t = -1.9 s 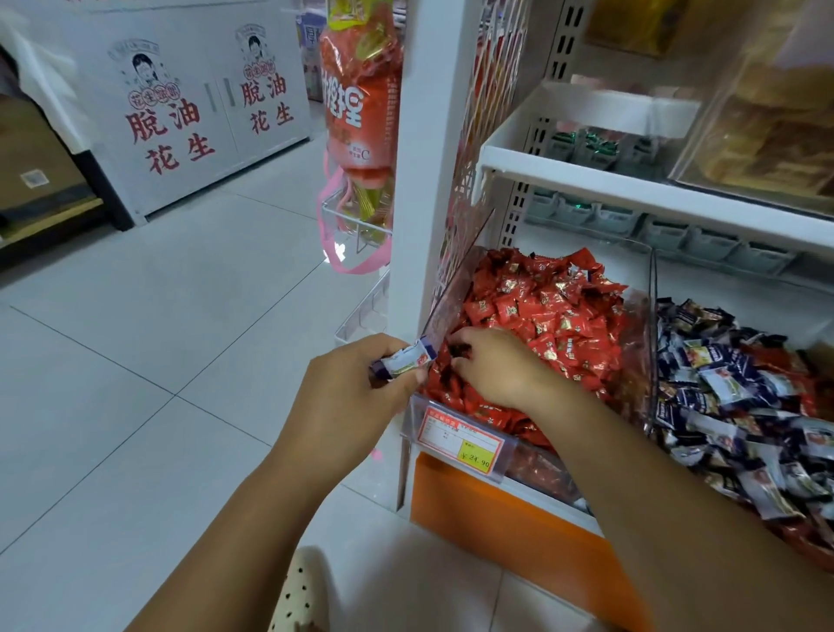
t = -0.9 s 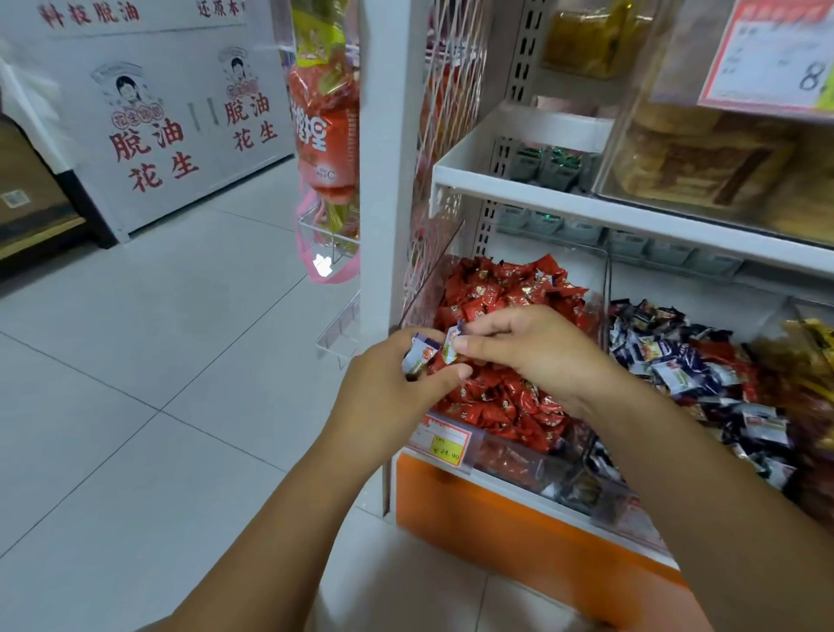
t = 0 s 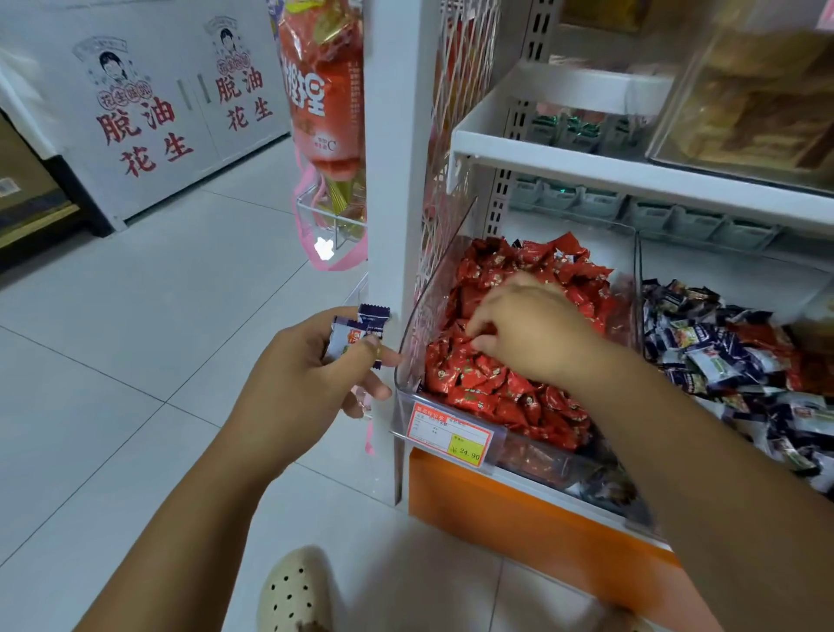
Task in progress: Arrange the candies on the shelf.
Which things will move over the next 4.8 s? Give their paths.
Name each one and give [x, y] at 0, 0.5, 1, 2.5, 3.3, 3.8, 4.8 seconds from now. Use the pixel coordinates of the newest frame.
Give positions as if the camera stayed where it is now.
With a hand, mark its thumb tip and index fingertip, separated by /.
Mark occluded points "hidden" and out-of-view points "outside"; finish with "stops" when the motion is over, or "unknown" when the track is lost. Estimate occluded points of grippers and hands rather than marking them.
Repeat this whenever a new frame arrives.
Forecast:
blue and white candy: [344, 339] [352, 344] [423, 350] [408, 364] [460, 355] [422, 357] [451, 347]
blue and white candy: hidden hidden [490, 334] [424, 354] hidden hidden hidden
blue and white candy: hidden hidden hidden [496, 361] [510, 352] [445, 346] [475, 352]
left hand: [367, 332]/[390, 320] [370, 342]/[393, 328] [467, 342]/[453, 345] [439, 357]/[445, 359] [501, 350]/[499, 352] [456, 343]/[455, 361] [515, 359]/[491, 349]
right hand: [466, 336]/[456, 325] [418, 385]/[410, 381] [488, 354]/[498, 354] [518, 376]/[509, 356] [488, 383]/[491, 358] [524, 337]/[502, 306] [559, 387]/[541, 386]

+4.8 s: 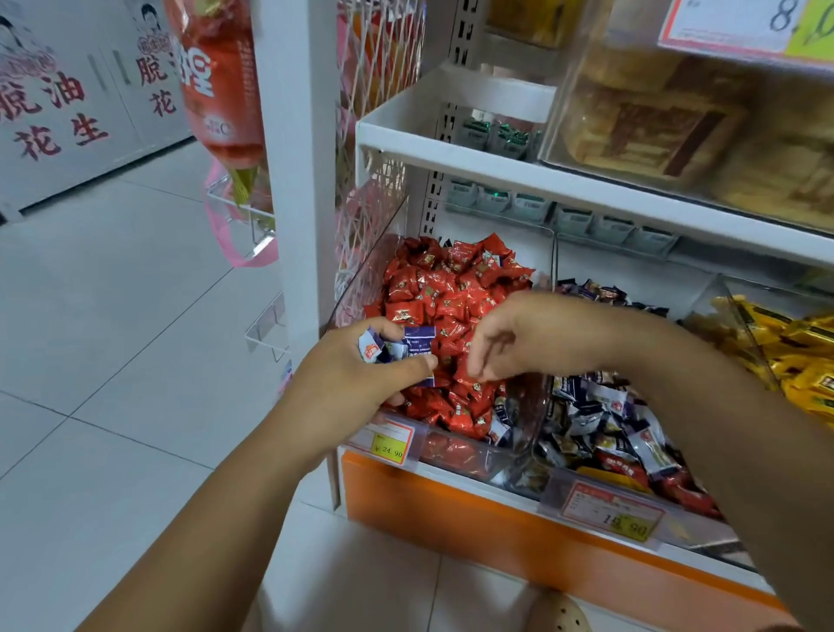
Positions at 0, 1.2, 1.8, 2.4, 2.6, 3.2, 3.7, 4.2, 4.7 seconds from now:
blue and white candy: [371, 345] [367, 338] [383, 336] [568, 342] [624, 350] hidden hidden hidden hidden
blue and white candy: [420, 343] [404, 338] [418, 337] [610, 337] [665, 343] hidden hidden hidden hidden
blue and white candies: [500, 425] [487, 429] [475, 380] [697, 329] [727, 341] hidden hidden hidden hidden
left hand: [434, 355]/[413, 346] [418, 356]/[409, 345] [434, 353]/[429, 338] [619, 348]/[613, 334] [648, 359]/[658, 333] [543, 337]/[557, 286] [424, 397]/[414, 328] [379, 414]/[385, 321] [353, 425]/[363, 341]
right hand: [478, 382]/[462, 382] [488, 442]/[479, 442] [455, 388]/[438, 390] [662, 324]/[654, 312] [696, 331]/[677, 317] [689, 318]/[660, 302] [495, 365]/[458, 342] [428, 366]/[411, 333] [473, 383]/[449, 366]

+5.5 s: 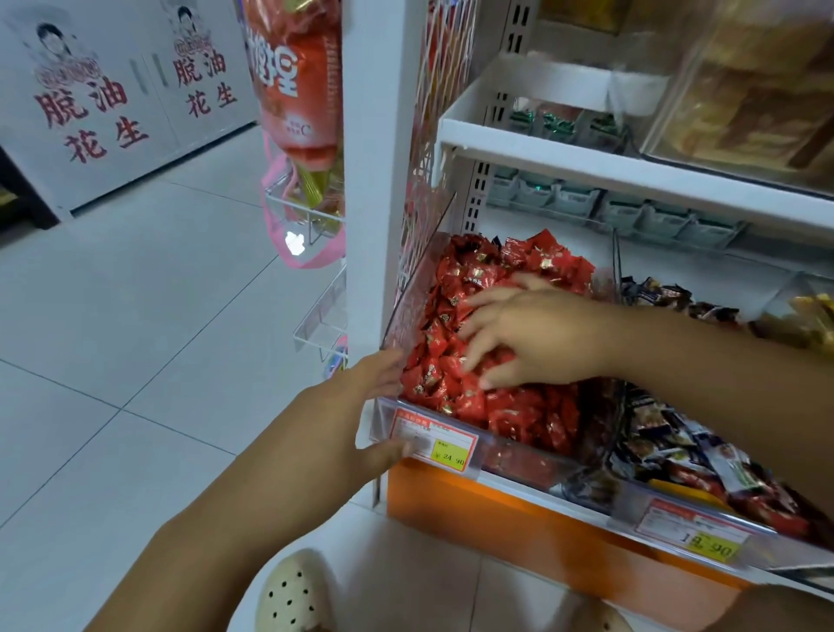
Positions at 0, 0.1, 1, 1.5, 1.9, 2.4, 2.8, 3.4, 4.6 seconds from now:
blue and white candy: hidden hidden hidden [471, 336] [440, 363] [417, 378] [418, 379] [433, 368] [445, 361]
blue and white candy: hidden hidden hidden hidden hidden hidden hidden [484, 318] [429, 347]
left hand: [428, 458]/[421, 342] [431, 453]/[426, 348] [431, 444]/[429, 355] [433, 372]/[430, 323] [444, 355]/[449, 354] [419, 369]/[427, 375] [420, 364]/[425, 370] [421, 351]/[436, 352] [440, 343]/[442, 353]
right hand: [474, 389]/[451, 371] [431, 405]/[399, 397] [424, 388]/[414, 364] [469, 351]/[467, 330] [504, 363]/[491, 342] [483, 370]/[459, 374] [440, 329]/[446, 285] [483, 326]/[472, 308] [457, 301]/[461, 285]

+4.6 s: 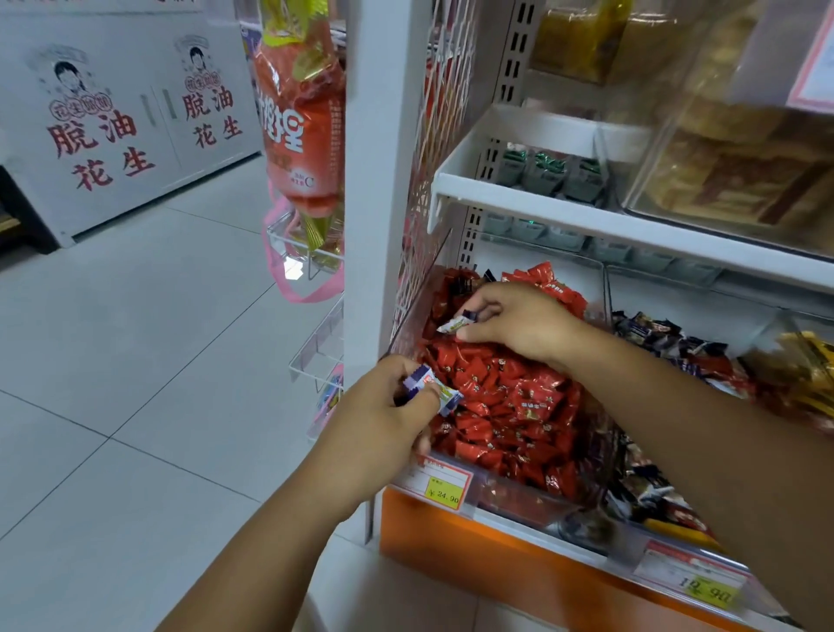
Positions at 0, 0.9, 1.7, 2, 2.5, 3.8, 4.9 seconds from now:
blue and white candy: [440, 397] [406, 396] [406, 392] [423, 378] hidden hidden hidden
blue and white candy: hidden [446, 379] [444, 382] [472, 370] [441, 368] [436, 368] [494, 364]
blue and white candy: hidden [493, 278] [493, 278] [493, 278] [486, 272] [477, 377] [522, 372]
left hand: [436, 379]/[438, 389] [415, 399]/[424, 392] [435, 391]/[431, 366] [452, 380]/[441, 329] [449, 369]/[449, 355] [468, 355]/[454, 374] [508, 348]/[513, 339]
right hand: [453, 335]/[457, 319] [472, 336]/[461, 336] [433, 389]/[439, 378] [471, 376]/[456, 357] [479, 276]/[472, 259] [475, 295]/[480, 292] [534, 361]/[527, 316]

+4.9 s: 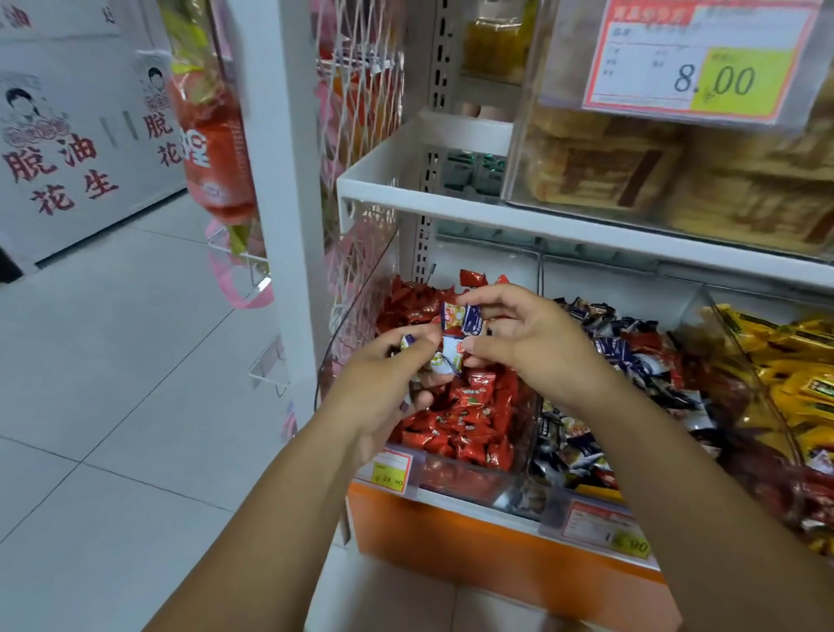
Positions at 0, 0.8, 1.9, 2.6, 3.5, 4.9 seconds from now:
blue and white candy: hidden hidden hidden [430, 314] [587, 268] hidden
blue and white candy: hidden hidden hidden [474, 315] [474, 315] [414, 334]
left hand: [438, 336]/[444, 328] [644, 330]/[659, 305] [424, 424]/[384, 323] [428, 400]/[400, 315] [456, 375]/[430, 298] [417, 336]/[418, 330]
right hand: [463, 347]/[453, 305] [679, 340]/[667, 308] [401, 389]/[379, 333] [469, 279]/[475, 287] [565, 282]/[576, 264] [513, 325]/[510, 307]

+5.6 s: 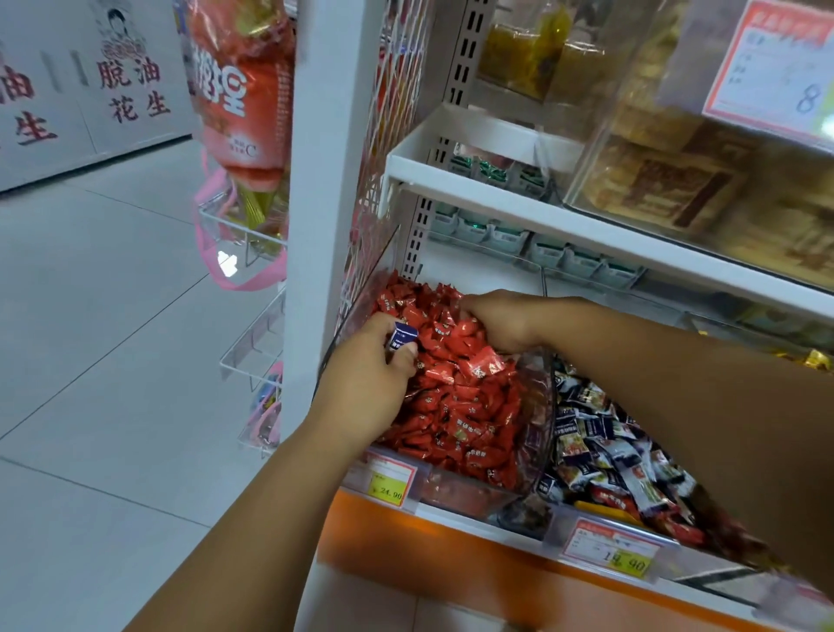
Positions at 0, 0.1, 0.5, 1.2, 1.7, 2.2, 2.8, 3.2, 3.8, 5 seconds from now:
blue and white candy: [403, 336] [402, 336] [406, 341] [397, 338] [392, 336] [379, 332] [406, 347] [390, 351] [386, 351] hidden
blue and white candy: hidden [478, 300] [493, 319] [479, 317] [408, 391] [381, 415] hidden hidden hidden hidden
blue and white candy: hidden hidden hidden hidden hidden hidden [462, 327] [425, 336] [422, 335] [395, 336]
blue and white candy: hidden hidden hidden hidden hidden hidden hidden hidden [461, 327] [442, 342]
yellow candy: [484, 320] [484, 320] [484, 320] [484, 320] [484, 320] [484, 320] [484, 320] [484, 320] [466, 290] [483, 286]
left hand: [415, 341]/[416, 344] [412, 340]/[414, 344] [422, 347]/[423, 344] [416, 334]/[423, 340] [434, 336]/[437, 330] [417, 328]/[420, 331] [457, 331]/[454, 342] [432, 335]/[428, 348] [427, 337]/[428, 345] [417, 326]/[423, 338]
right hand: [493, 333]/[459, 312] [489, 331]/[459, 308] [501, 322]/[484, 311] [457, 336]/[465, 316] [472, 302]/[451, 296] [487, 340]/[468, 344] [467, 338]/[448, 302] [499, 344]/[499, 345] [471, 352]/[464, 340] [466, 347]/[457, 332]

